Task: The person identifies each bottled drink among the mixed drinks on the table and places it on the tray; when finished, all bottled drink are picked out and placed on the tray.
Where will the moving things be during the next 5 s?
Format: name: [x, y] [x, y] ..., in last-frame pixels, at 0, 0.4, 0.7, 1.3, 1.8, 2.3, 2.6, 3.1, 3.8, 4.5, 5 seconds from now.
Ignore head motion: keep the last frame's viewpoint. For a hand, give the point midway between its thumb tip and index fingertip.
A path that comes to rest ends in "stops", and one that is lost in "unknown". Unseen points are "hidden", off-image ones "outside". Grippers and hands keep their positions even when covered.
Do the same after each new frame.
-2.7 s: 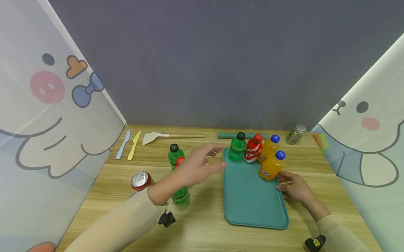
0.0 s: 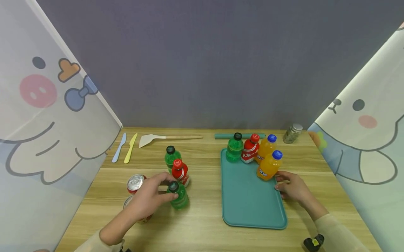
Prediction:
green soda bottle with black cap: [178, 195] [185, 198] [200, 190] [234, 170] [251, 166] stops
left hand: [176, 195] [185, 194] [200, 186] [239, 163] [258, 160] [263, 159] [263, 159] [258, 157] [222, 154] [185, 162] [180, 167]

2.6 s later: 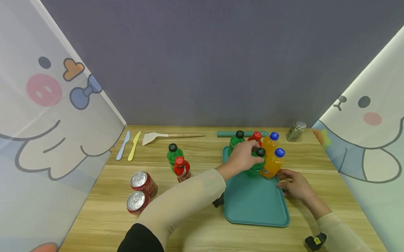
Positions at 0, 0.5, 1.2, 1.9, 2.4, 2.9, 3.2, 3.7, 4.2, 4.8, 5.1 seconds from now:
red cola bottle with red cap: [182, 169] [182, 169] [182, 169] [182, 169] [180, 170] [180, 169] [180, 170] [184, 169] [199, 165] [225, 159] [234, 162]
left hand: [265, 157] [260, 156] [223, 152] [187, 160] [182, 165] [179, 165] [179, 167] [182, 166] [199, 158] [228, 147] [238, 150]

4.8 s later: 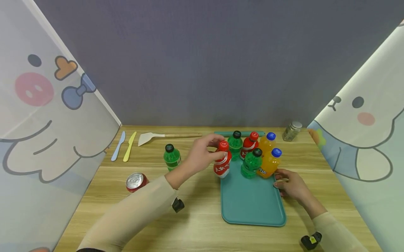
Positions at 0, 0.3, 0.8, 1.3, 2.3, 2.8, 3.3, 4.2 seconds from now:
red cola bottle with red cap: [222, 160] [232, 162] [234, 163] stops
left hand: [225, 148] [236, 150] [240, 154] [240, 157] [205, 151] [171, 151] [162, 150] [170, 152]

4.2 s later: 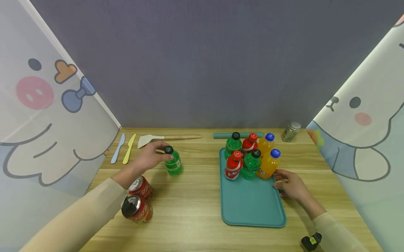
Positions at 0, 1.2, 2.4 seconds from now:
green soda bottle with black cap: [172, 161] [185, 166] [245, 189]
left hand: [169, 154] [185, 161] [254, 187]

